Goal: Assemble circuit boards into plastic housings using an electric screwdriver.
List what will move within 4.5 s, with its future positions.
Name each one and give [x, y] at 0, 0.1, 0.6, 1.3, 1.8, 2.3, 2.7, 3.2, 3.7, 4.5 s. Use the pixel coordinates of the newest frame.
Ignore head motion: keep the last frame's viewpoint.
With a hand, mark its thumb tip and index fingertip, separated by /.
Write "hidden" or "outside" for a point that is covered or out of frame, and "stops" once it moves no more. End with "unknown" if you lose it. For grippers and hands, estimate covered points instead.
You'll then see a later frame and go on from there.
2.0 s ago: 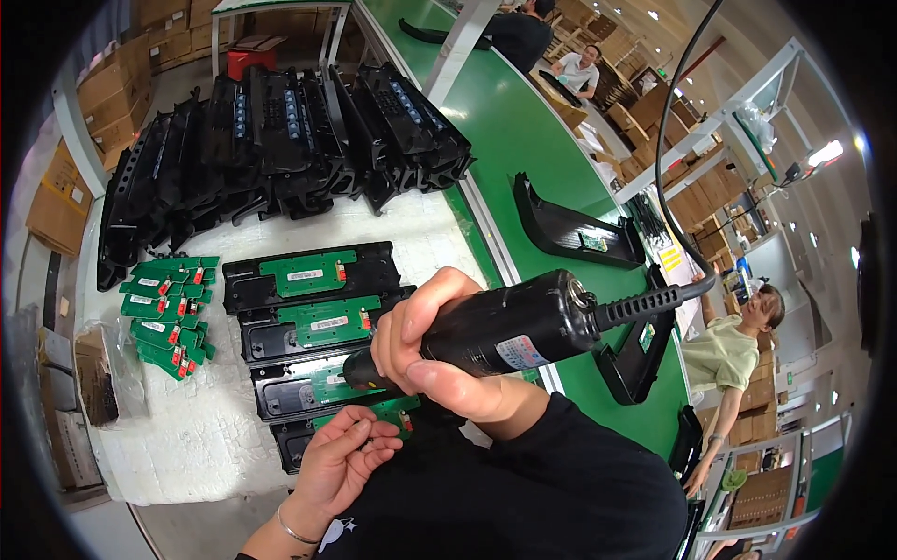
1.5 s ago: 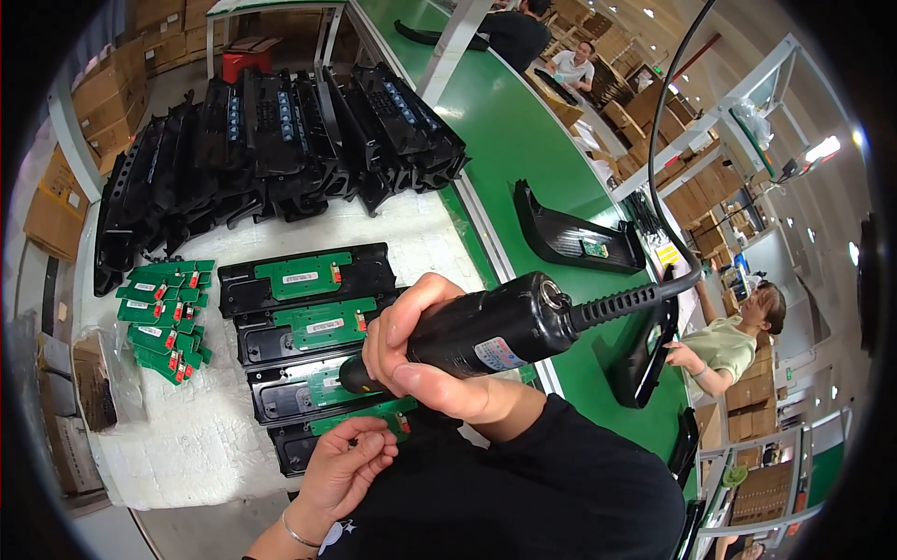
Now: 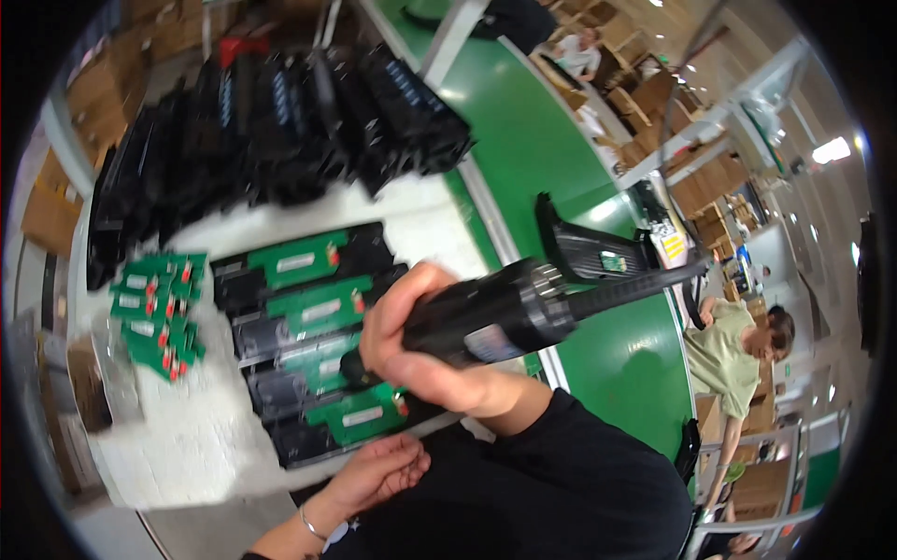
black electric screwdriver: [460, 325] [474, 323] [363, 365] [292, 382] [598, 372] [585, 343] [531, 285] [511, 332] [506, 330] [422, 358]
left hand: [408, 445]/[420, 448] [412, 442]/[423, 446] [402, 438]/[413, 445] [335, 435]/[346, 416] [340, 368]/[351, 373] [335, 366]/[352, 346] [372, 349]/[393, 332] [367, 397]/[371, 397] [353, 404]/[363, 395] [397, 422]/[413, 421]
right hand: [398, 367]/[394, 323] [407, 363]/[393, 308] [359, 362]/[329, 311] [289, 408]/[281, 377] [554, 420]/[567, 379] [554, 372]/[544, 334] [501, 292]/[509, 267] [451, 353]/[459, 317] [441, 360]/[444, 311] [400, 380]/[402, 333]

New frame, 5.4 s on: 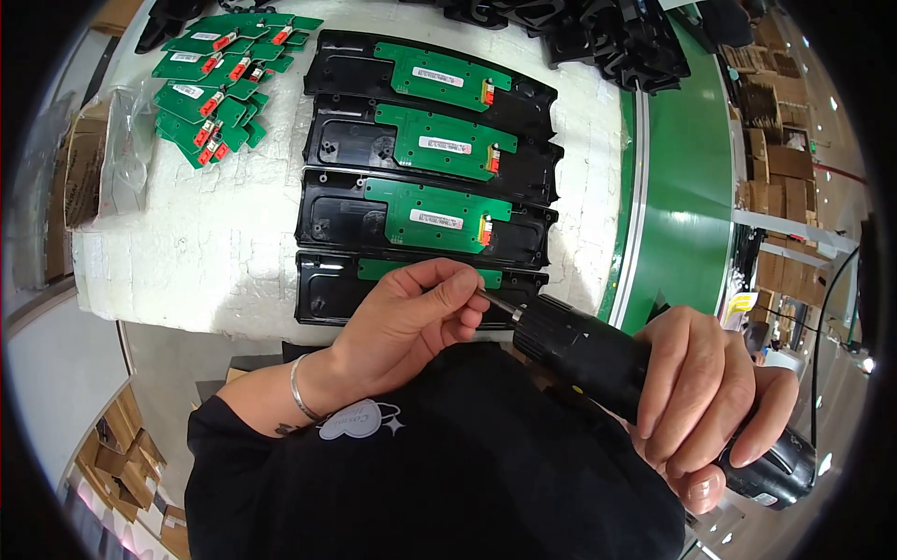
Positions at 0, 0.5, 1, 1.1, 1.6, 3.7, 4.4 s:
black electric screwdriver: [652, 389] [650, 256] [646, 228] [650, 230] [673, 353] [694, 384] [665, 281]
small black screws: hidden [475, 334] [451, 300] [440, 292] hidden hidden [441, 316]
left hand: [463, 273]/[481, 284] [487, 296]/[523, 305] [490, 297]/[504, 304] [480, 290]/[498, 294] [467, 249]/[487, 252] [430, 230]/[461, 228] [483, 313]/[489, 332]
right hand: [687, 499]/[745, 457] [622, 251]/[662, 206] [599, 209]/[616, 165] [631, 221]/[654, 172] [717, 447]/[773, 399] [664, 417]/[698, 358] [659, 280]/[685, 229]

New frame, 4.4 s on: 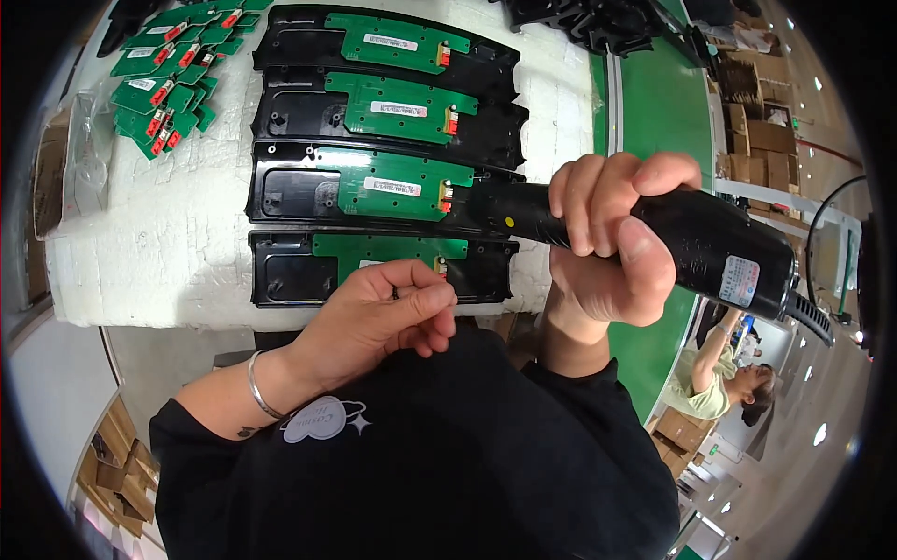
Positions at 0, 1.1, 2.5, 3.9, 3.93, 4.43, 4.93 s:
black electric screwdriver: [638, 235] [617, 237] [724, 260] [594, 161] [598, 161] [580, 136] [581, 120]
left hand: [440, 286]/[449, 306] [436, 267]/[453, 263] [433, 251]/[471, 254] [214, 180]/[229, 179] [216, 179]/[231, 175] [224, 175]/[231, 168] [223, 173]/[232, 165]
right hand: [630, 234]/[657, 175] [525, 238]/[570, 192] [727, 264]/[751, 205] [531, 160]/[553, 122] [531, 159]/[554, 113] [517, 136]/[544, 123] [528, 137]/[542, 97]

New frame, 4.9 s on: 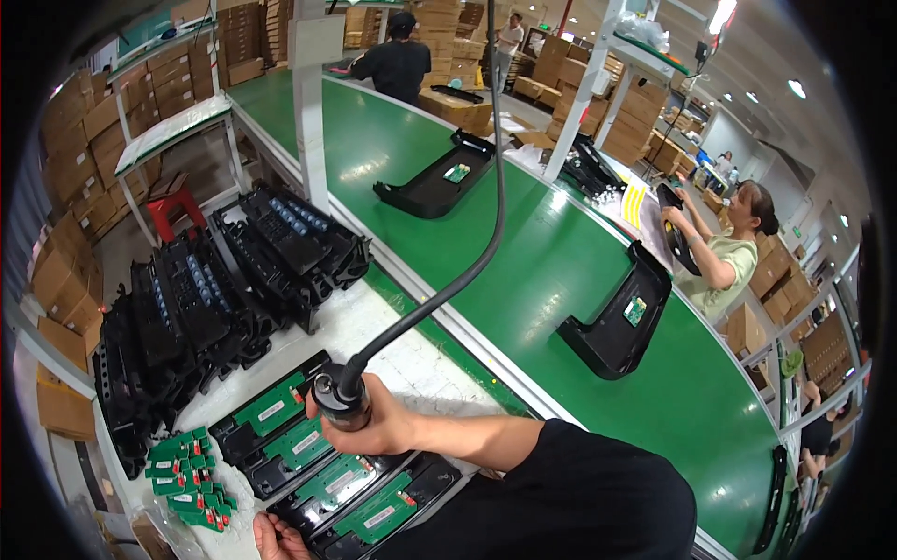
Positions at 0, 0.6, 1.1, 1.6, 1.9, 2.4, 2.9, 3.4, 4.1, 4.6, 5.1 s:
black electric screwdriver: [342, 400] [341, 410] [346, 422] [352, 373] [421, 405] [500, 476] [489, 484] [440, 464] [431, 470] [448, 476] [502, 489]
left hand: [264, 521]/[266, 515] [258, 515]/[267, 517] [253, 516]/[265, 522] [258, 511]/[267, 513] [275, 517]/[279, 513] [329, 496]/[345, 490] [351, 501]/[377, 492] [412, 520]/[429, 515] [383, 497]/[388, 485] [387, 497]/[389, 484] [373, 499]/[381, 494]
right hand: [329, 439]/[317, 416] [328, 444]/[318, 420] [330, 446]/[320, 419] [326, 407]/[323, 390] [377, 453]/[363, 415] [463, 532]/[440, 500] [453, 527]/[442, 498] [436, 462]/[407, 429] [423, 478]/[415, 448] [448, 493]/[445, 455] [478, 526]/[473, 499]

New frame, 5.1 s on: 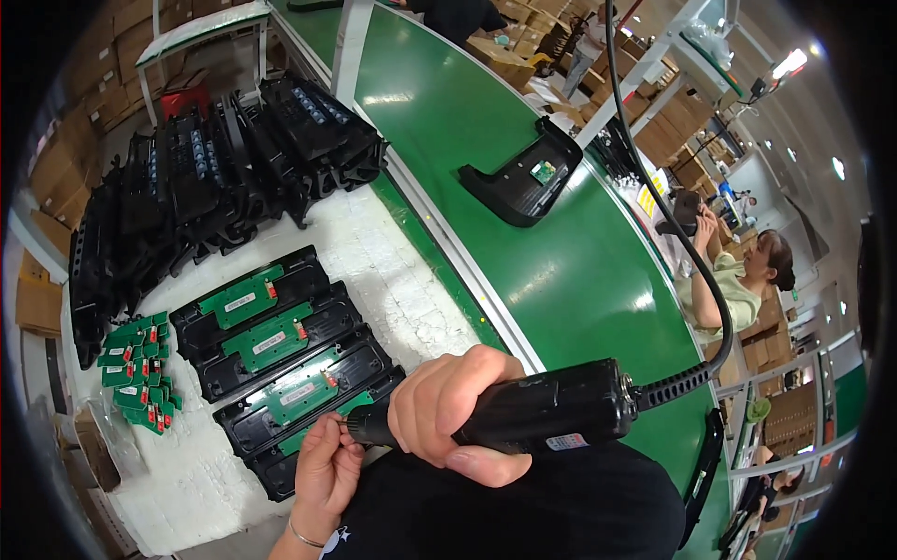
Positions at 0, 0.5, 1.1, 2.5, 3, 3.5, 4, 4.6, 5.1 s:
black electric screwdriver: [491, 414] [380, 394] [338, 397] [289, 430] [288, 446] [332, 485] [321, 489] [334, 506] [339, 506]
left hand: [326, 418]/[336, 414] [354, 436]/[378, 418] [353, 448]/[367, 447] [353, 465]/[371, 460] [332, 459]/[342, 449] [309, 459]/[322, 455] [302, 464]/[316, 465] stops
right hand: [450, 460]/[455, 420] [386, 403]/[374, 347] [325, 398]/[311, 367] [284, 433]/[258, 395] [299, 458]/[273, 423] [349, 552]/[344, 512] [339, 539]/[321, 499] outside/[355, 541] outside/[361, 549]

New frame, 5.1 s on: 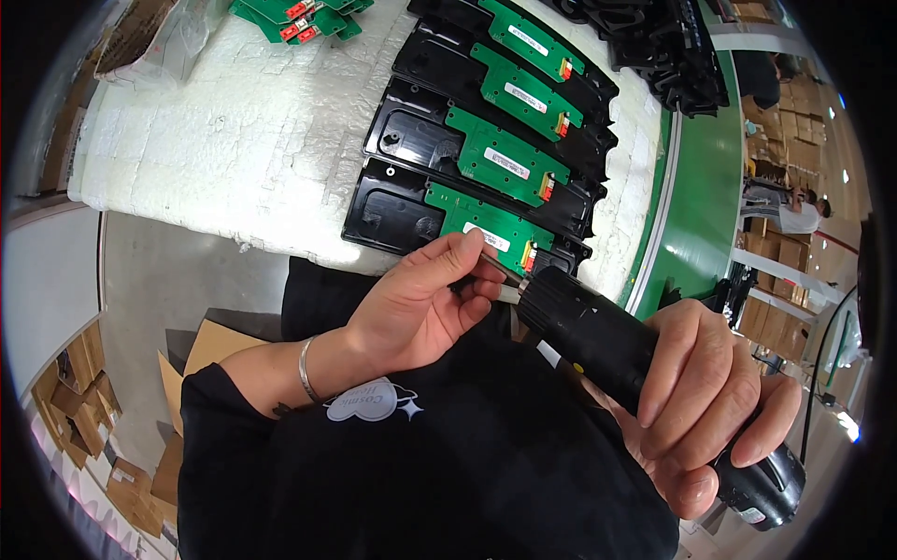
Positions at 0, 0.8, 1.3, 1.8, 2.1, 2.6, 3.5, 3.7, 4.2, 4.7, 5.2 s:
black electric screwdriver: [656, 381] [637, 226] [638, 186] [688, 357] [682, 350] [670, 269] [689, 365] [685, 366] [690, 290] [690, 280] [702, 356]
small black screws: hidden [474, 311] hidden hidden hidden hidden hidden hidden hidden [466, 280] hidden
left hand: [463, 230]/[487, 252] [483, 286]/[511, 284] [487, 274]/[503, 265] [467, 257]/[488, 254] [469, 252]/[504, 262] [482, 297]/[505, 291] [488, 257]/[504, 263] [493, 264]/[513, 275] [496, 294]/[511, 302] [505, 277]/[515, 271] [508, 256]/[520, 264]
right hand: [680, 502]/[741, 459] [622, 233]/[644, 131] [550, 166]/[578, 94] [722, 459]/[784, 405] [719, 427]/[778, 366] [653, 276]/[683, 209] [724, 445]/[766, 402] [713, 443]/[759, 403] [686, 297]/[714, 252] [660, 295]/[694, 256] [735, 436]/[777, 396]

